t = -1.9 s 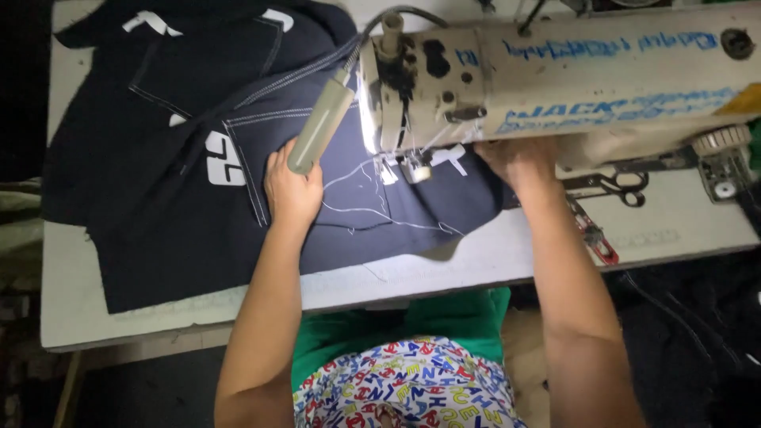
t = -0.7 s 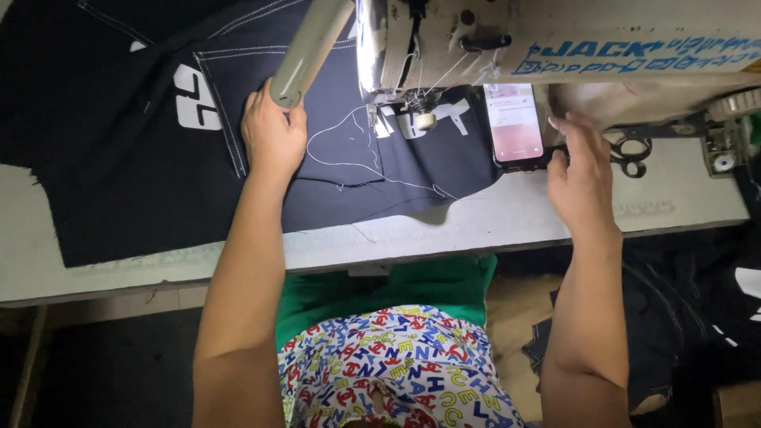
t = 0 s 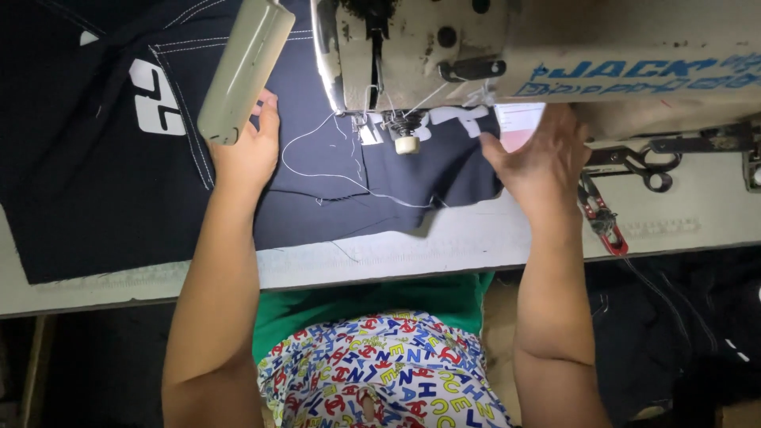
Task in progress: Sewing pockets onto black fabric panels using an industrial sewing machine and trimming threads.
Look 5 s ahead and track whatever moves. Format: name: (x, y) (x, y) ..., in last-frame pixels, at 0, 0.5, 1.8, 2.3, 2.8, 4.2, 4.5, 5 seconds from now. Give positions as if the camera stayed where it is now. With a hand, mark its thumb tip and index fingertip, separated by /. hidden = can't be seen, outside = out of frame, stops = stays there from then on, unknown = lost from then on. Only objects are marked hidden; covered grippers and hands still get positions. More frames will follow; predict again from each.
smartphone: (518, 119) (518, 119) (518, 119) (518, 119) (518, 119) (514, 146) stops
left hand: (265, 97)/(269, 99) (269, 101)/(275, 97) (270, 100)/(268, 71) (270, 99)/(269, 71) (274, 98)/(271, 71) (470, 108)/(519, 113) (462, 97)/(512, 102) (467, 101)/(504, 107)
right hand: (476, 138)/(551, 95) (488, 140)/(551, 97) (485, 141)/(538, 117) (489, 136)/(520, 128) (438, 173)/(435, 166) (488, 184)/(572, 125) (508, 196)/(560, 149) (547, 198)/(570, 145)

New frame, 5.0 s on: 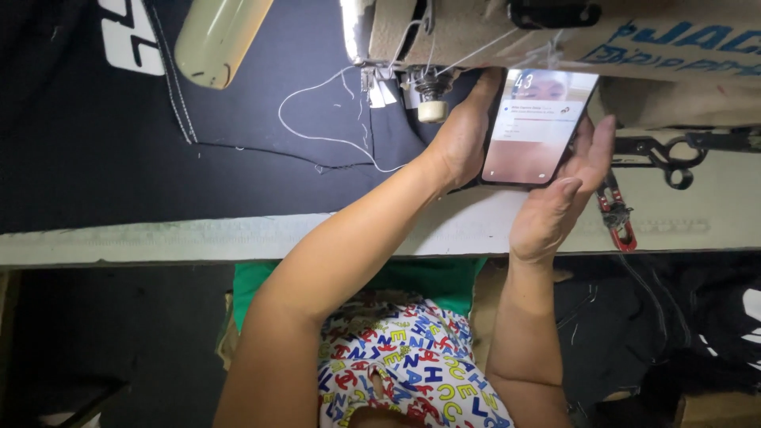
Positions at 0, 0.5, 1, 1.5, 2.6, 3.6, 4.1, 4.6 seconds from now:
right hand: (575, 185)/(607, 127) (571, 181)/(603, 124) (573, 177)/(603, 122) (571, 173)/(602, 119) (542, 189)/(566, 105) (592, 113)/(555, 85) (610, 130)/(563, 95) (569, 172)/(559, 126)

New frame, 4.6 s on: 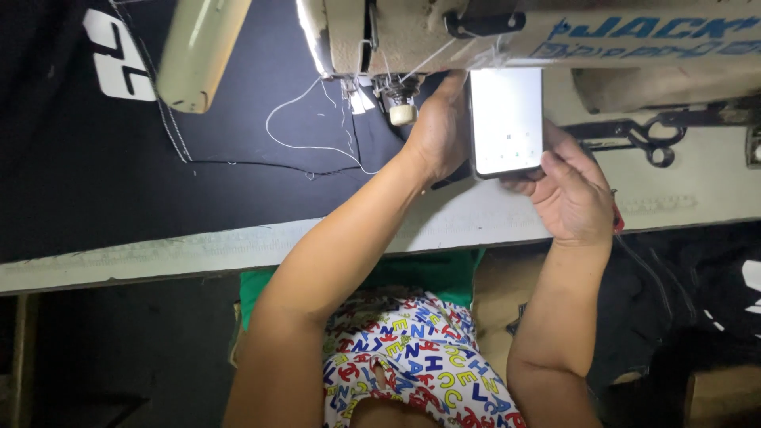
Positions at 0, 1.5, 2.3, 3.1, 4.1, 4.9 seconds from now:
red thread snips: (618, 221) (618, 221) (618, 221) (518, 202) (559, 170) (555, 177)
white sewing thread: (300, 147) (312, 142) (398, 137) (346, 136) (357, 75) (352, 75)
left hand: (464, 67)/(501, 79) (258, 163)/(281, 154) (387, 221)/(400, 208) (316, 156)/(324, 152) (332, 93)/(336, 101) (311, 81)/(319, 85)
right hand: (546, 159)/(534, 115) (388, 188)/(370, 169) (406, 168)/(388, 155) (528, 179)/(525, 170) (537, 156)/(553, 150) (385, 88)/(371, 100)

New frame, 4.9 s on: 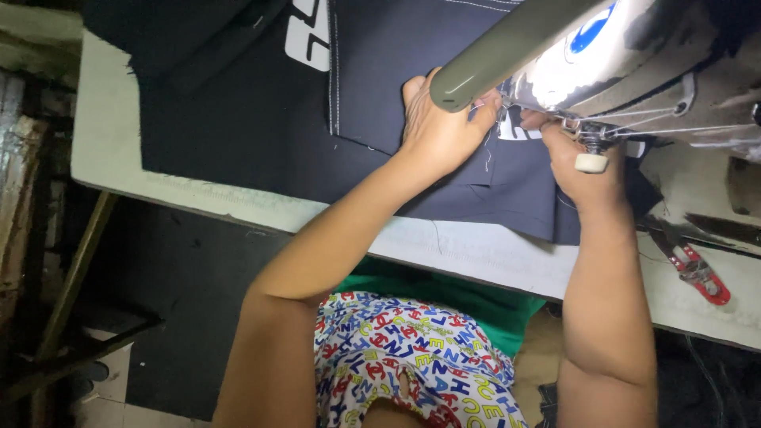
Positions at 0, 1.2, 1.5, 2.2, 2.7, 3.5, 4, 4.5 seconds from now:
right hand: (548, 127)/(530, 134) (551, 125)/(532, 128) (539, 120)/(538, 132) (539, 117)/(546, 141) (526, 115)/(544, 126) (527, 109)/(531, 118) (537, 113)/(553, 129) (524, 118)/(542, 112)

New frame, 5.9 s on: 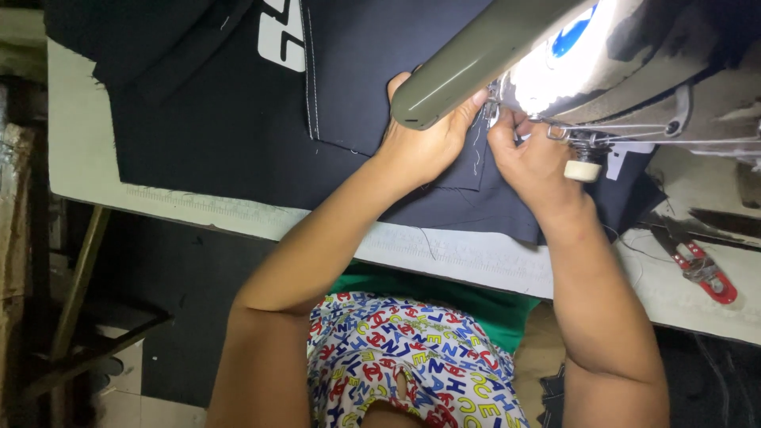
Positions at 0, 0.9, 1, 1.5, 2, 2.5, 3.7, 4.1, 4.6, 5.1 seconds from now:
white sewing thread: (492, 105) (488, 118) (495, 112) (489, 102) (492, 100) (494, 103) (493, 115) (487, 121) (490, 104) (493, 103)
left hand: (477, 92)/(482, 92) (501, 127)/(491, 117) (497, 118)/(492, 117) (472, 98)/(469, 113) (476, 99)/(471, 117) (469, 102)/(471, 119) (486, 117)/(478, 124) (501, 130)/(496, 115) (482, 101)/(475, 118) (481, 100)/(465, 119)
right hand: (506, 116)/(520, 133) (504, 122)/(502, 117) (502, 120)/(503, 116) (531, 96)/(542, 105) (535, 97)/(542, 116) (512, 111)/(525, 135) (511, 126)/(506, 123) (507, 124)/(506, 126) (530, 106)/(538, 114) (528, 104)/(543, 124)

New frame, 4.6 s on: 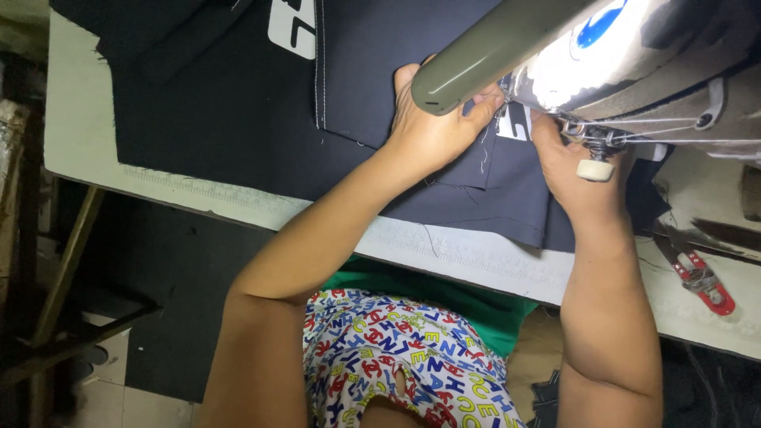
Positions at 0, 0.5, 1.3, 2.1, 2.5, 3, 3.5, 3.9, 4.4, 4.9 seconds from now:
red thread snips: (700, 279) (700, 279) (700, 279) (700, 279) (700, 279) (700, 279) (700, 279) (700, 279) (682, 258) (580, 234)
white sewing thread: (502, 99) (505, 98) (504, 99) (508, 103) (482, 105) (498, 109) (517, 230) (611, 262) (493, 182) (501, 170)
left hand: (493, 96)/(485, 112) (493, 95)/(475, 113) (491, 92)/(476, 112) (493, 93)/(488, 113) (456, 95)/(462, 98) (494, 115)/(489, 97) (508, 260)/(506, 263) (578, 263)/(603, 252) (467, 170)/(476, 178) (483, 169)/(486, 164)
right hand: (542, 102)/(550, 111) (540, 101)/(554, 122) (527, 105)/(532, 121) (514, 117)/(531, 137) (557, 120)/(563, 127) (525, 124)/(536, 142) (536, 174)/(513, 156) (611, 295)/(589, 284) (675, 274)/(702, 249) (567, 238)/(583, 217)

